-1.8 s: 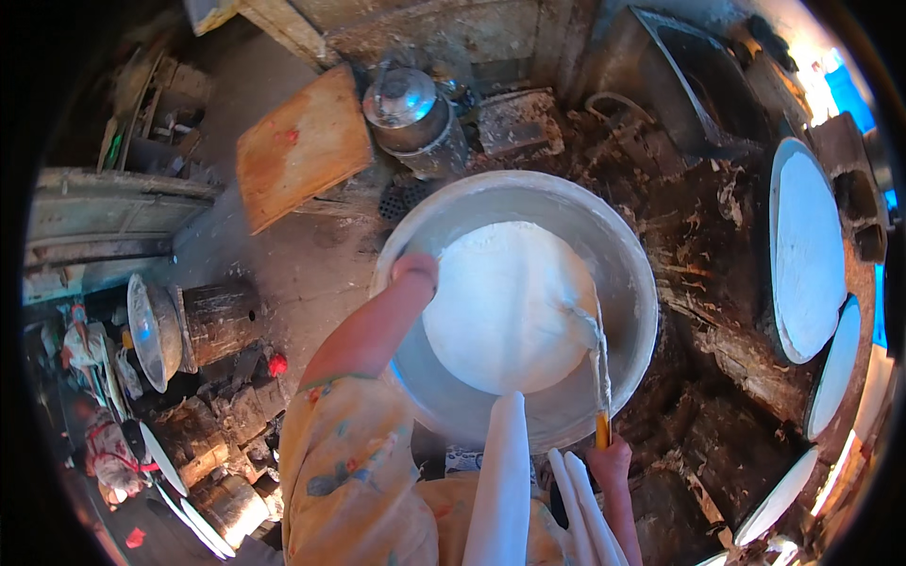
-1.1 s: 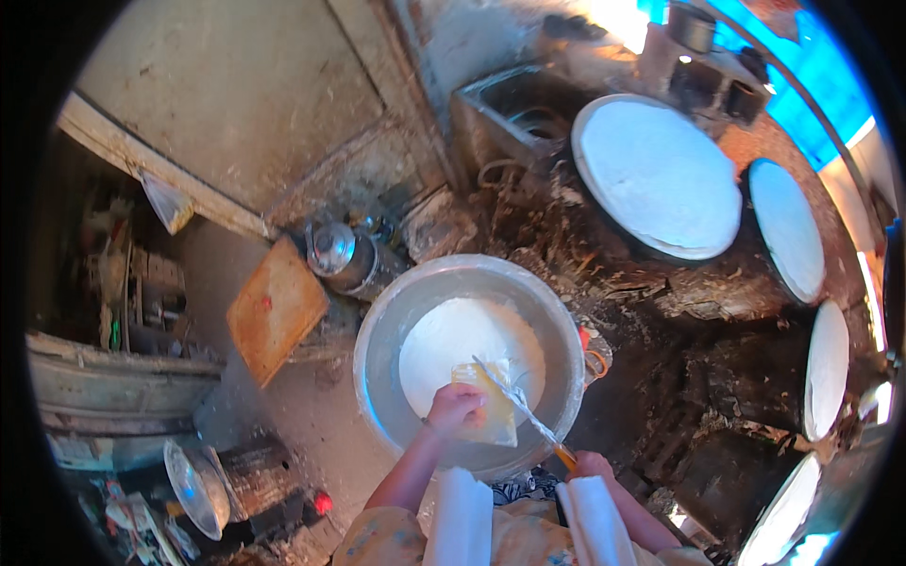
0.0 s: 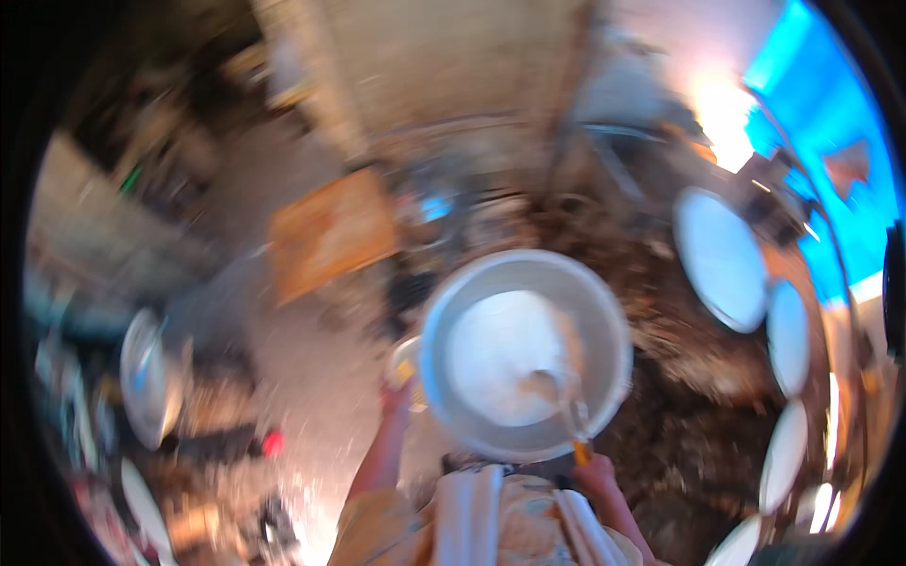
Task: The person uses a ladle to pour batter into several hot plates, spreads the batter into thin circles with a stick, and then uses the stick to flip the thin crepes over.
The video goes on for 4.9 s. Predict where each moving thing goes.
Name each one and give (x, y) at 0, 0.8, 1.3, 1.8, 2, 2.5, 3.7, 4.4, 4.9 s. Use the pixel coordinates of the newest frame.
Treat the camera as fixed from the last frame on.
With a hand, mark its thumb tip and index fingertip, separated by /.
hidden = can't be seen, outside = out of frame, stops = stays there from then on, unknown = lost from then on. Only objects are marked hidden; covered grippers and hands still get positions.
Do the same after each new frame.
metal ladle with yellow handle: (566, 408) hidden hidden hidden hidden hidden hidden hidden (507, 367)
long wooden spreading stick: hidden hidden hidden hidden hidden hidden (621, 371) (693, 407) (601, 409)
left hand: (410, 377)/(385, 374) (719, 436)/(714, 450) (804, 467)/(797, 478) (812, 498)/(804, 509) (784, 528)/(775, 538) (672, 433)/(667, 445) (621, 395)/(616, 406) (635, 410)/(631, 420) (504, 409)/(496, 407)
right hand: (578, 470)/(582, 467) (554, 428)/(553, 430) (678, 560)/outside outside unknown

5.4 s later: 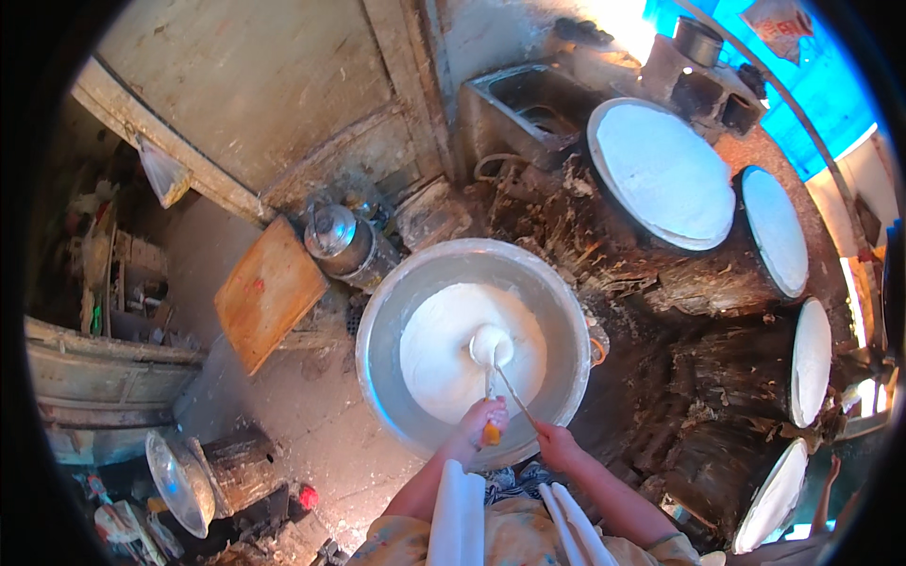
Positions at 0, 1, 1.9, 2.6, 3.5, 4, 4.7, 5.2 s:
metal ladle with yellow handle: (491, 376) (419, 412) (466, 389) (770, 495) outside outside (709, 555) (742, 559)
long wooden spreading stick: (520, 403) (526, 394) (529, 376) (722, 525) outside outside outside outside
left hand: (502, 403)/(503, 398) (427, 476)/(438, 449) (481, 454)/(482, 428) (728, 522)/(736, 512) outside outside (703, 543)/(705, 545) (729, 554)/(729, 555)
right hand: (538, 433)/(528, 420) (585, 490)/(593, 472) (563, 454)/(561, 433) (680, 555)/(692, 555) outside outside outside outside

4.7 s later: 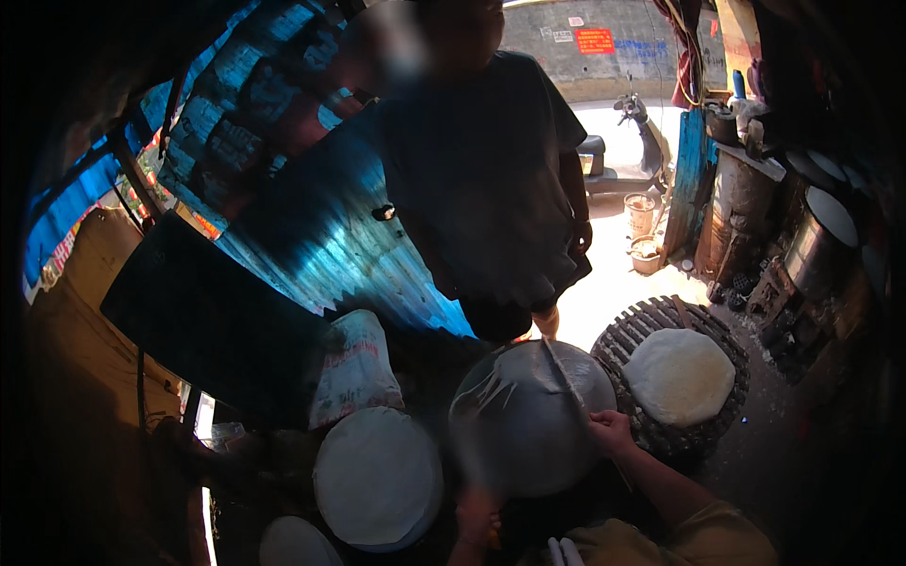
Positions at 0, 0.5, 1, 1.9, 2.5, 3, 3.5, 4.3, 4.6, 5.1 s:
metal ladle with yellow handle: (478, 460) (446, 485) (416, 508) (416, 509) (439, 523) outside outside outside (465, 544) (501, 532)
long wooden spreading stick: (578, 400) (551, 422) (553, 379) (545, 440) (570, 387) (497, 491) (567, 440) (572, 473) (604, 388) (571, 435)
left hand: (491, 495)/(484, 482) (482, 538)/(472, 512) (462, 542)/(450, 525) (480, 549)/(460, 526) (489, 557)/(473, 536) outside outside outside outside/(496, 565) outside/(525, 560)
right hand: (582, 420)/(582, 418) (589, 435)/(587, 432) (588, 408)/(585, 404) (600, 423)/(595, 422) (621, 401)/(617, 397) (503, 513)/(502, 513) (587, 483)/(588, 477) (616, 503)/(611, 495) (621, 424)/(618, 420) (577, 442)/(571, 432)

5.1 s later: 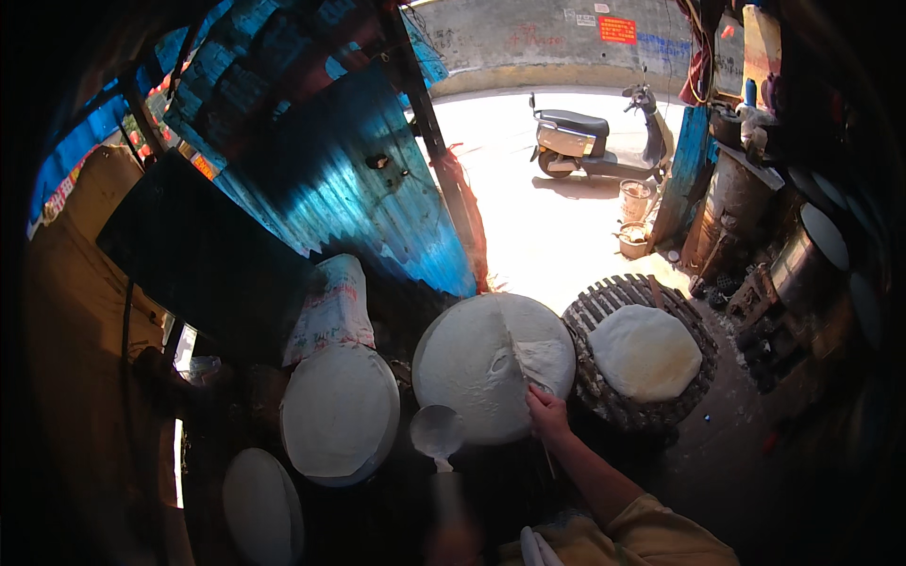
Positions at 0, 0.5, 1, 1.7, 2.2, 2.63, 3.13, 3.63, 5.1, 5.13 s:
metal ladle with yellow handle: (444, 474) (466, 400) (492, 421) (385, 475) outside outside outside (343, 525) outside outside
long wooden spreading stick: (527, 389) (539, 400) (506, 388) (590, 356) (402, 444) (310, 475) (334, 326) (494, 191) outside outside
thin round crepe: (338, 410) (338, 410) (338, 410) (338, 410) (338, 410) (338, 410) (334, 349) (554, 348) hidden hidden
left hand: (461, 533)/(466, 508) (466, 487)/(474, 457) (525, 459)/(529, 460) (409, 517)/(413, 519) outside outside outside (364, 558)/(364, 541) outside outside
right hand: (531, 396)/(527, 386) (556, 418)/(551, 408) (538, 443)/(530, 451) (595, 389)/(593, 377) (443, 489)/(436, 474) (338, 471)/(345, 465) (352, 362)/(367, 368) (559, 258)/(576, 271) outside outside

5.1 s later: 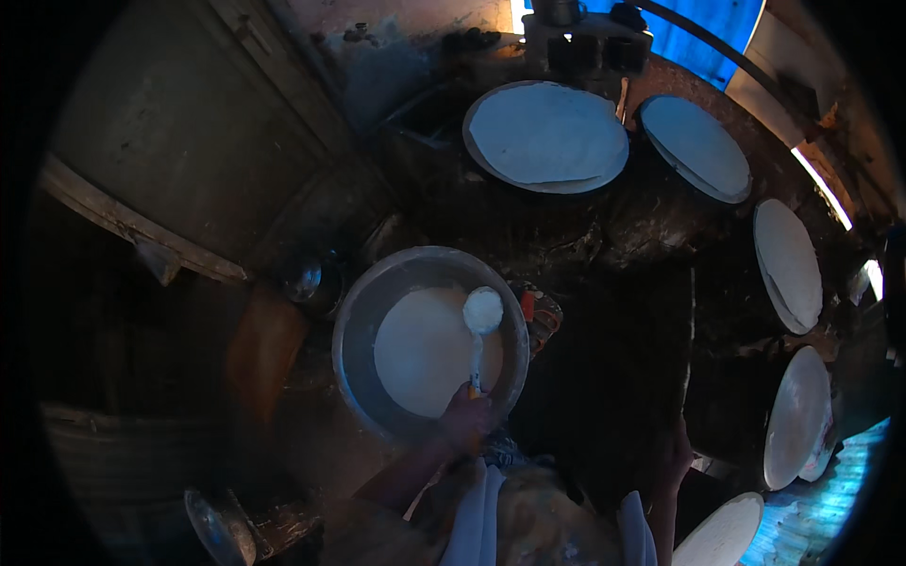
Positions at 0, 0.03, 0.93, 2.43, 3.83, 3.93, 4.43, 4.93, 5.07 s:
metal ladle with yellow handle: (477, 351) (457, 354) (392, 374) (820, 426) (802, 349) (812, 332) (819, 304) (822, 319) (824, 321)
long wooden spreading stick: (688, 368) (647, 346) (469, 357) (784, 455) (799, 429) (798, 455) (795, 416) (810, 445) (795, 415)
left hand: (488, 400)/(487, 387) (474, 403)/(472, 391) (423, 430)/(423, 411) (796, 451)/(799, 433) (781, 366)/(783, 359) (787, 363)/(789, 355) (801, 341)/(799, 333) (802, 359)/(801, 344) (801, 364)/(804, 350)
right hand: (674, 430)/(683, 408) (652, 417)/(657, 397) (540, 391)/(529, 380) (737, 491)/(754, 488) (776, 451)/(776, 448) (778, 462)/(777, 461) (781, 454)/(780, 451) (790, 466)/(788, 464) (783, 459)/(782, 455)

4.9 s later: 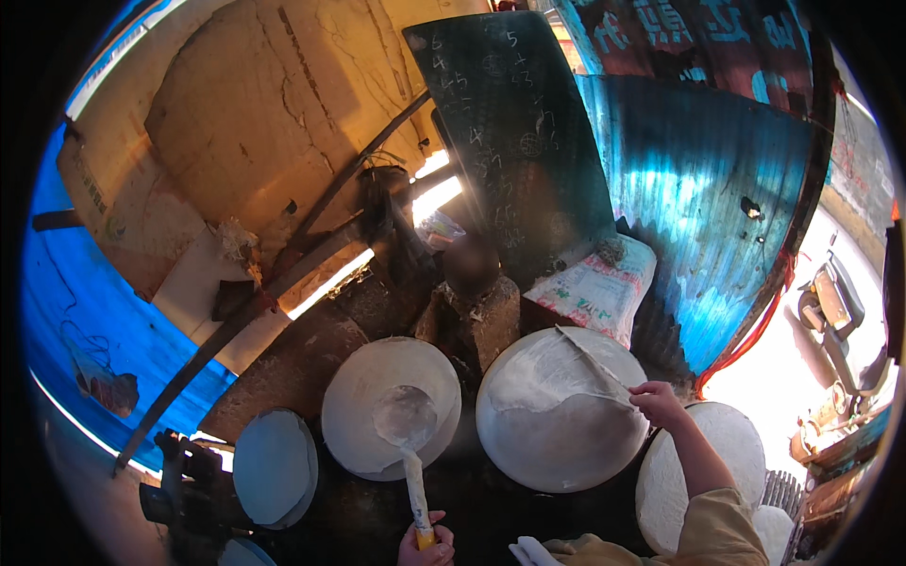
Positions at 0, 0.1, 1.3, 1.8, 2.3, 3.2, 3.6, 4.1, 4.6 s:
metal ladle with yellow handle: (413, 467) (416, 463) (442, 478) (413, 527) outside (443, 545) (458, 533) (539, 455) (484, 488)
long wooden spreading stick: (606, 371) (559, 415) (553, 446) (553, 458) (577, 492) (588, 474) (584, 475) (602, 469) (560, 428)
left hand: (443, 538)/(437, 511) (450, 542)/(443, 511) (474, 538)/(469, 504) outside/(444, 547) outside outside outside (562, 509)/(548, 487) (511, 519)/(520, 509)
right hand: (624, 412)/(622, 408) (610, 433)/(606, 429) (615, 444)/(607, 439) (597, 481)/(591, 470) (576, 514)/(575, 520) (577, 489)/(584, 473) (585, 498)/(586, 481) (611, 515)/(607, 499) (574, 502)/(578, 477)

